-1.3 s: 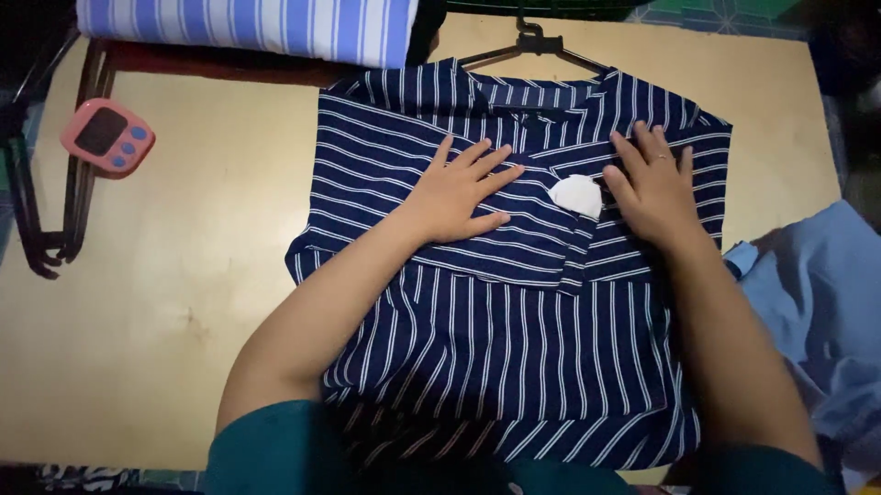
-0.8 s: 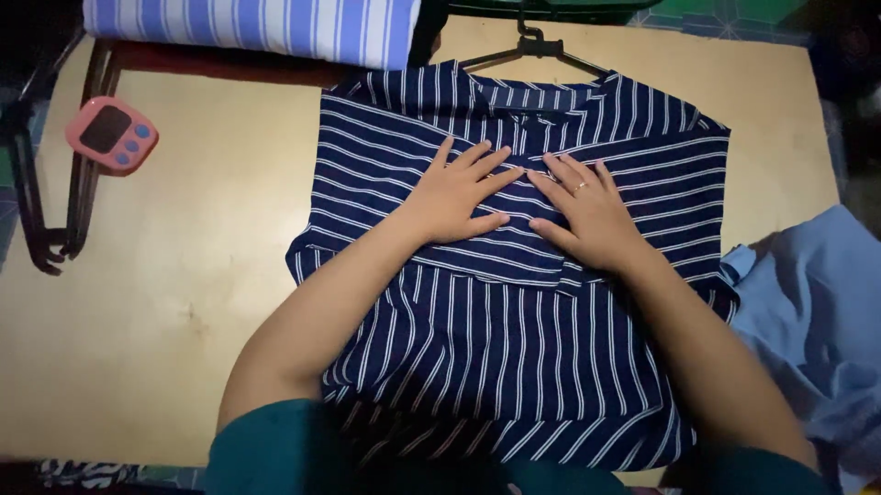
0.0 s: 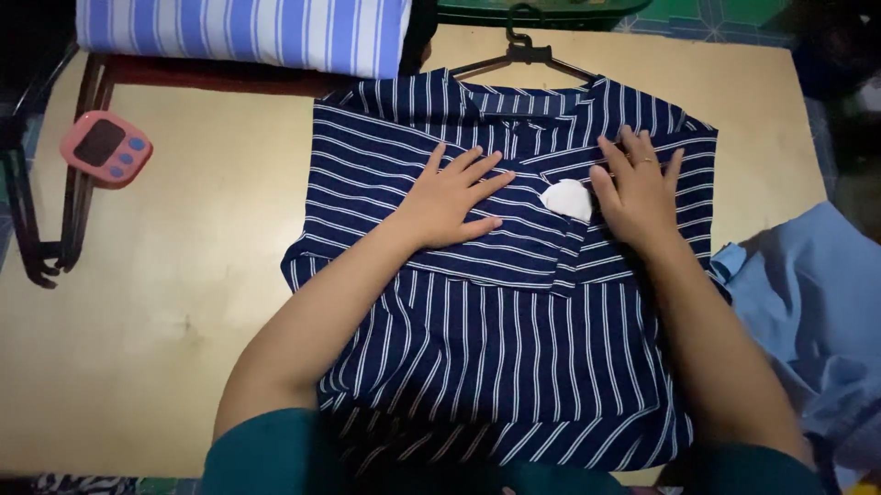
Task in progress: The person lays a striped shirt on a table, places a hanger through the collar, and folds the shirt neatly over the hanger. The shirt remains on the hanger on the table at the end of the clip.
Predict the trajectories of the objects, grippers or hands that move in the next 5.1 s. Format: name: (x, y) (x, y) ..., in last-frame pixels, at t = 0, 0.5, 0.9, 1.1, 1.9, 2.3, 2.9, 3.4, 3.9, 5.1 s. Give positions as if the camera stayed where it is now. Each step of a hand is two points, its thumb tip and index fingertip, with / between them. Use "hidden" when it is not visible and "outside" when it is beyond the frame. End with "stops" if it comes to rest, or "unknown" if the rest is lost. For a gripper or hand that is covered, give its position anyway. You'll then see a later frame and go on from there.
left hand: (497, 224)/(510, 177) (494, 222)/(509, 176) (438, 224)/(449, 188) (318, 258)/(305, 209) (297, 312)/(278, 331) (273, 281)/(264, 289) (287, 305)/(272, 221) (255, 212)/(235, 170) (312, 168)/(295, 140) (357, 324)/(365, 269)
right hand: (593, 172)/(597, 140) (520, 243)/(510, 193) (563, 235)/(559, 201) (653, 273)/(650, 253) (692, 315)/(732, 323) (695, 337)/(715, 314) (726, 344)/(718, 315) (779, 261)/(828, 212) (690, 208)/(700, 188) (622, 371)/(593, 311)

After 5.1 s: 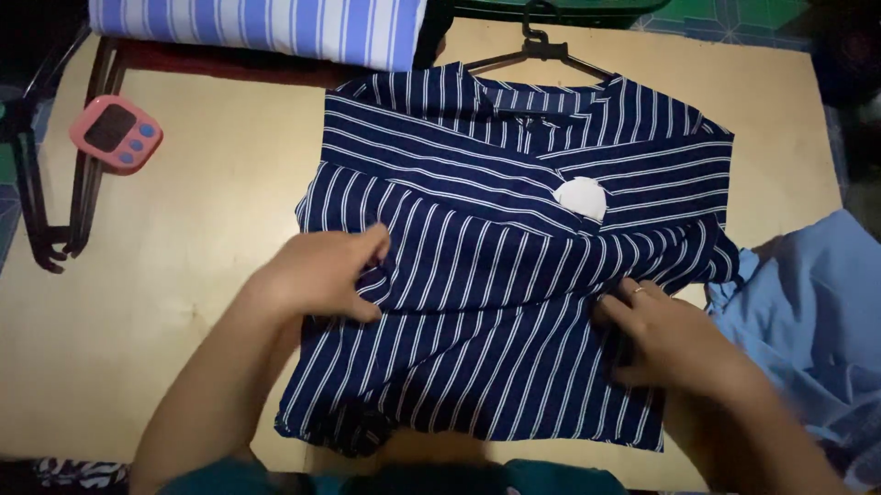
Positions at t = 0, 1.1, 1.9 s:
left hand: (367, 317)/(376, 263) (323, 249)/(288, 265) (260, 194)/(254, 176)
right hand: (630, 374)/(603, 313) (662, 304)/(694, 338) (796, 270)/(799, 241)

